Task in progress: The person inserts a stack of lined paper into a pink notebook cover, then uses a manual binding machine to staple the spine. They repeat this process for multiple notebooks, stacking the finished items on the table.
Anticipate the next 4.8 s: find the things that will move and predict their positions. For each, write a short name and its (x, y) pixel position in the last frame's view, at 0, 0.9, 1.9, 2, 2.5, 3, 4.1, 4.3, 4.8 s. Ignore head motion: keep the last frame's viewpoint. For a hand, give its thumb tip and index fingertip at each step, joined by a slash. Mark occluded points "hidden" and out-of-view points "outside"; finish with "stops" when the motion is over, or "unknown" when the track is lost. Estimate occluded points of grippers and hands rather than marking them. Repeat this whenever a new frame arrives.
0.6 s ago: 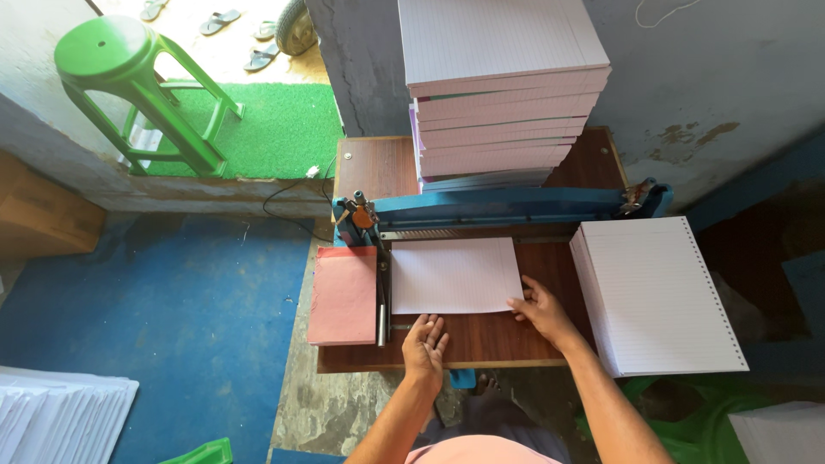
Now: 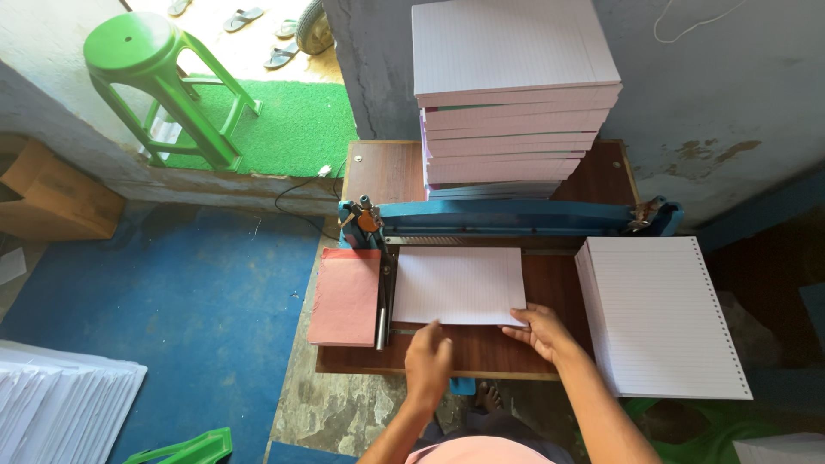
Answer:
sheaf of lined paper with punched holes: (459, 285) (506, 273) (624, 304) (644, 311) (667, 318) (671, 317) (664, 311) stops
left hand: (445, 339)/(433, 318) (473, 289)/(487, 265) (566, 288)/(564, 283) (585, 292)/(582, 291) (599, 297)/(594, 289) (608, 309)/(603, 287) (589, 285)/(548, 284) (554, 265)/(517, 263) (511, 265)/(486, 260)
right hand: (509, 305)/(503, 303) (527, 285)/(520, 276) (669, 324)/(668, 316) (688, 329)/(687, 321) (705, 336)/(710, 328) (706, 334)/(713, 322) (705, 269)/(720, 262) (673, 214)/(686, 205) (587, 88)/(593, 69)

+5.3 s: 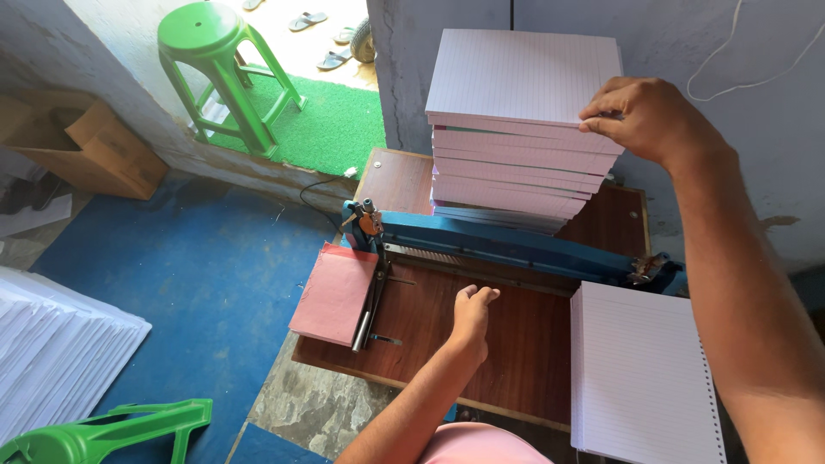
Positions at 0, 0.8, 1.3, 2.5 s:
sheaf of unpunched lined paper: (525, 76) (525, 76) (526, 74) (526, 94)
left hand: (495, 293)/(474, 287) (493, 297)/(474, 291) (491, 295)/(484, 292) (511, 123)/(522, 137)
right hand: (582, 126)/(583, 118) (586, 124)/(591, 118) (589, 120)/(594, 121) (576, 156)/(589, 147)

